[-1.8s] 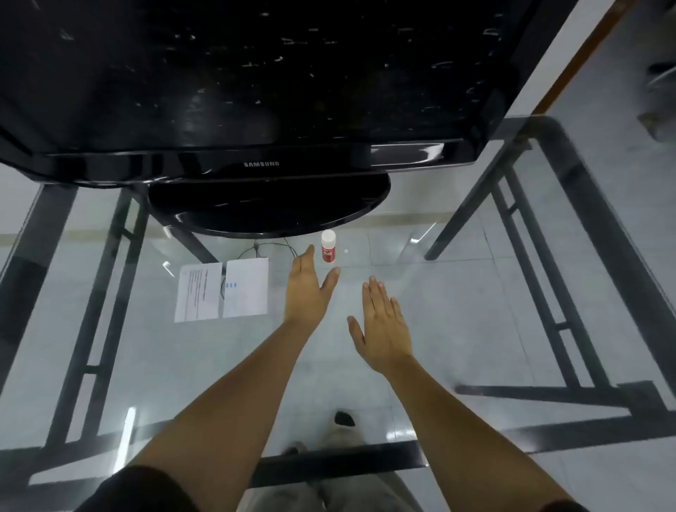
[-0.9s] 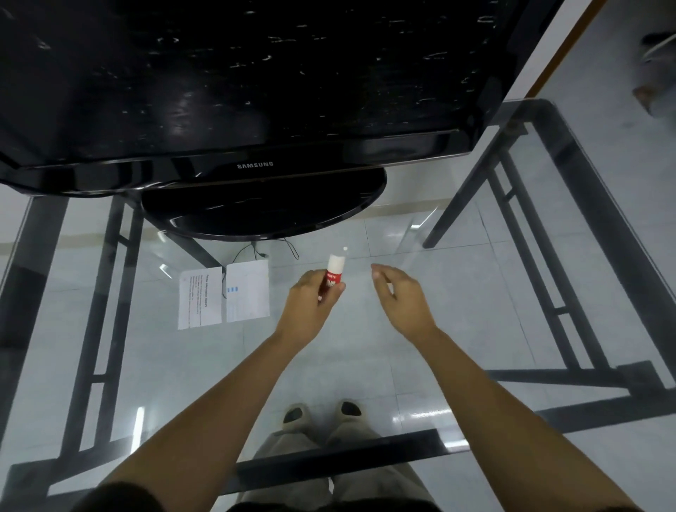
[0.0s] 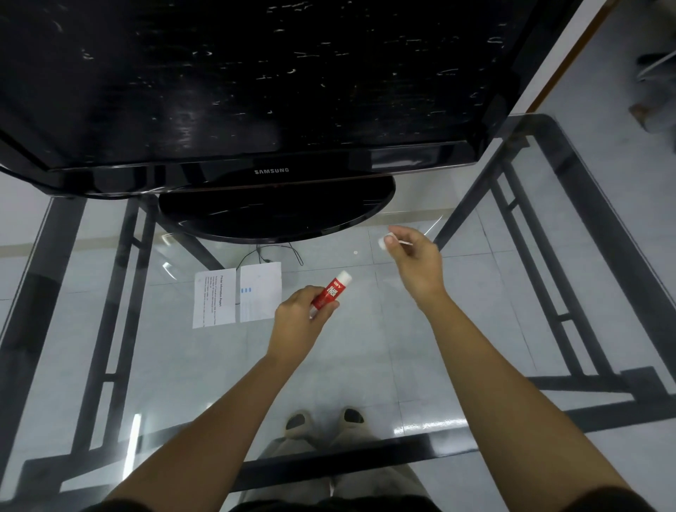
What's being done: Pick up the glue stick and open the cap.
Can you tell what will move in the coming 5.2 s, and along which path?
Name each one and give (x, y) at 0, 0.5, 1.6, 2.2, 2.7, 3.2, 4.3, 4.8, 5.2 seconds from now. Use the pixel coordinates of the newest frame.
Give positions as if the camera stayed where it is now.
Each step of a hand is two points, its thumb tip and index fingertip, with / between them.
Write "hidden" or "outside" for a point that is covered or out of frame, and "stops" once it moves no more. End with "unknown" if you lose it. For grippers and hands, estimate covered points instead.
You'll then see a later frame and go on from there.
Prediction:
red glue stick: (331, 291) (325, 271) (321, 242) (300, 239) (294, 232) (286, 227) stops
white glue stick cap: (387, 242) (381, 257) hidden hidden hidden hidden hidden hidden hidden
left hand: (338, 303)/(325, 289) (331, 285)/(318, 270) (318, 271)/(306, 254) (277, 255)/(289, 248) (270, 248)/(276, 245) (273, 247)/(267, 248) (262, 246)/(275, 236) stops
right hand: (387, 238)/(388, 230) (377, 266)/(380, 248) (330, 225)/(326, 235) (304, 220)/(299, 230) (297, 215)/(291, 224) (291, 211)/(286, 216) (286, 208)/(282, 209) stops

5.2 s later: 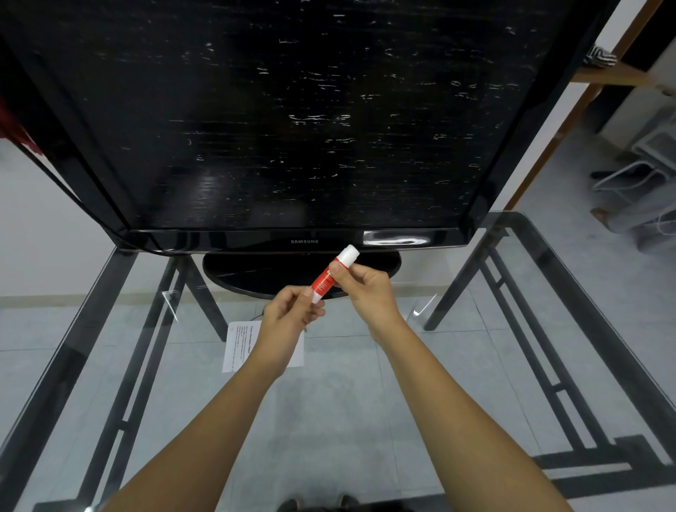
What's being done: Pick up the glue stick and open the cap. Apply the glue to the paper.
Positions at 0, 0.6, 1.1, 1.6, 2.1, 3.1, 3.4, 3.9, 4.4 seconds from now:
red glue stick: (331, 276) (330, 275) (288, 272) (241, 289) (275, 332) (298, 359) (301, 367) (302, 362) (312, 373)
paper slip with blue marks: (288, 344) (288, 344) (288, 344) (283, 339) (318, 359) (324, 363) stops
left hand: (311, 291)/(317, 289) (317, 294)/(313, 289) (279, 292)/(275, 283) (227, 306)/(228, 299) (256, 331)/(260, 328) (308, 367)/(305, 355) (311, 376)/(309, 361) (312, 371)/(309, 360) (319, 383)/(318, 372)
right hand: (331, 265)/(325, 269) (331, 267)/(325, 271) (304, 277)/(311, 266) (287, 351)/(292, 324) (322, 377)/(326, 352) (334, 382)/(335, 355) stops

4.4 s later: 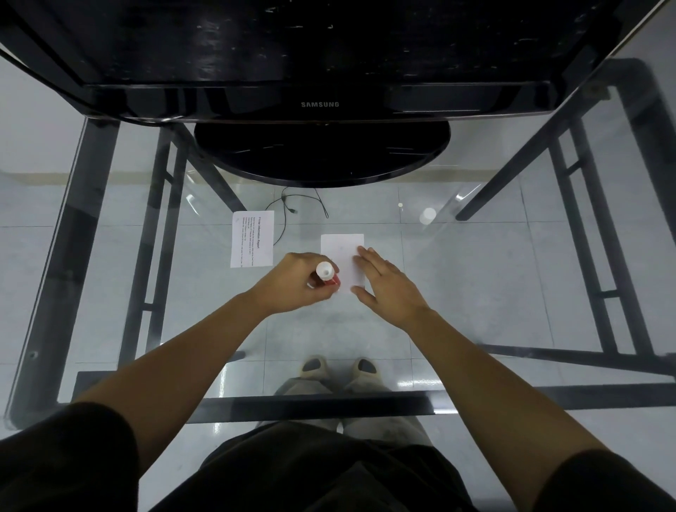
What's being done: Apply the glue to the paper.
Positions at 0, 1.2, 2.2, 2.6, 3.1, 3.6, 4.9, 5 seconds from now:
red glue stick: (328, 276) (339, 257) (340, 229) (348, 236) (353, 229) (356, 220) (349, 266) (346, 255)
left hand: (337, 286)/(336, 275) (345, 267)/(340, 260) (348, 239)/(342, 233) (355, 248)/(350, 238) (358, 238)/(353, 229) (361, 230)/(356, 225) (354, 275)/(352, 265) (353, 265)/(350, 256)
right hand: (352, 286)/(356, 254) (352, 286)/(356, 254) (353, 286)/(359, 261) (353, 286)/(360, 267) stops

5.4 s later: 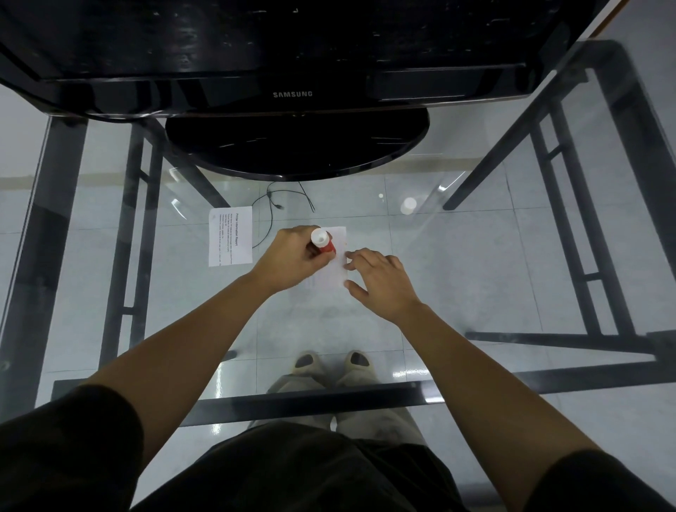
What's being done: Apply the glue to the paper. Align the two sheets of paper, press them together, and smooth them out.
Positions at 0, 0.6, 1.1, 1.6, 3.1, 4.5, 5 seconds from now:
red glue stick: (323, 242) (309, 235) (317, 243) (383, 191) stops
paper slip with blue marks: (325, 260) (325, 260) (325, 260) (325, 260) (323, 256) (381, 239) (338, 243)
paper slip with black text: (230, 236) (230, 236) (230, 236) (230, 236) (253, 251) (323, 253) (319, 263)
left hand: (330, 250)/(324, 244) (318, 240)/(313, 231) (317, 244)/(310, 249) (390, 205)/(383, 187) (258, 276)/(257, 258) (323, 257)/(315, 239) (333, 212)/(331, 227)
right hand: (347, 280)/(347, 264) (347, 279)/(345, 264) (358, 266)/(359, 248) (384, 258)/(405, 230) (321, 270)/(351, 237) (387, 251)/(388, 237) (351, 255)/(352, 240)

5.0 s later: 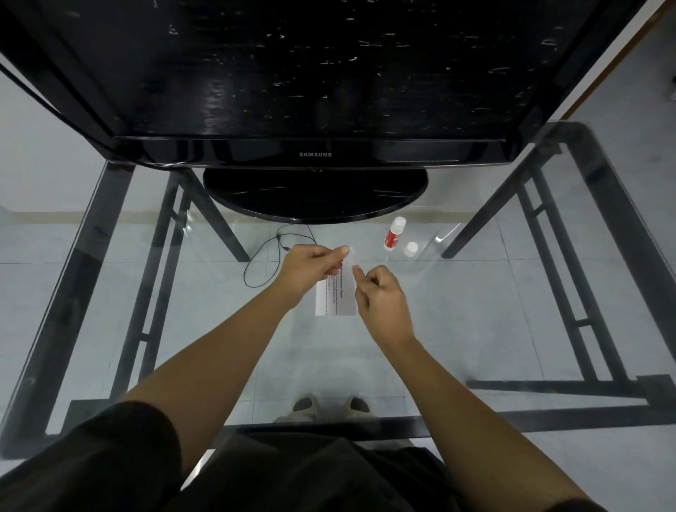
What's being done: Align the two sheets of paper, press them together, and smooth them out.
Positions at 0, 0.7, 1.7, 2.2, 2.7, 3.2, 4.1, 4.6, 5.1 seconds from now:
paper slip with blue marks: (350, 274) (346, 272) (335, 286) stops
left hand: (346, 247)/(344, 260) (328, 243)/(329, 251) (315, 284)/(311, 269) (315, 283)/(312, 269) (314, 282)/(311, 269) (313, 281)/(310, 269) (310, 285)/(310, 275) (313, 289)/(309, 278) (316, 307)/(307, 280)
right hand: (360, 286)/(361, 273) (365, 269)/(366, 264) (354, 286)/(358, 277) (352, 287)/(358, 277) (350, 286)/(357, 277) (349, 286)/(356, 276) (348, 288)/(356, 277) (348, 299)/(343, 267) (338, 306)/(345, 270)

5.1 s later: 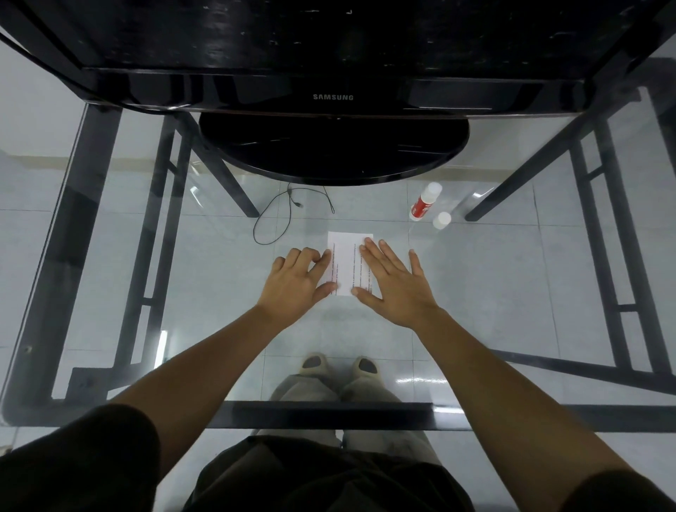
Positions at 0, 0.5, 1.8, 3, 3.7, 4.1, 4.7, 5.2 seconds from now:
left hand: (329, 286)/(320, 254) (337, 272)/(338, 232) (325, 291)/(341, 258) (321, 255)/(339, 234) (336, 270)/(331, 237) (335, 276)/(330, 243) stops
right hand: (354, 286)/(363, 244) (352, 288)/(363, 245) (353, 287)/(365, 242) (353, 283)/(364, 243) (354, 283)/(365, 242) (357, 280)/(368, 241) (360, 296)/(368, 259) (351, 291)/(354, 255)

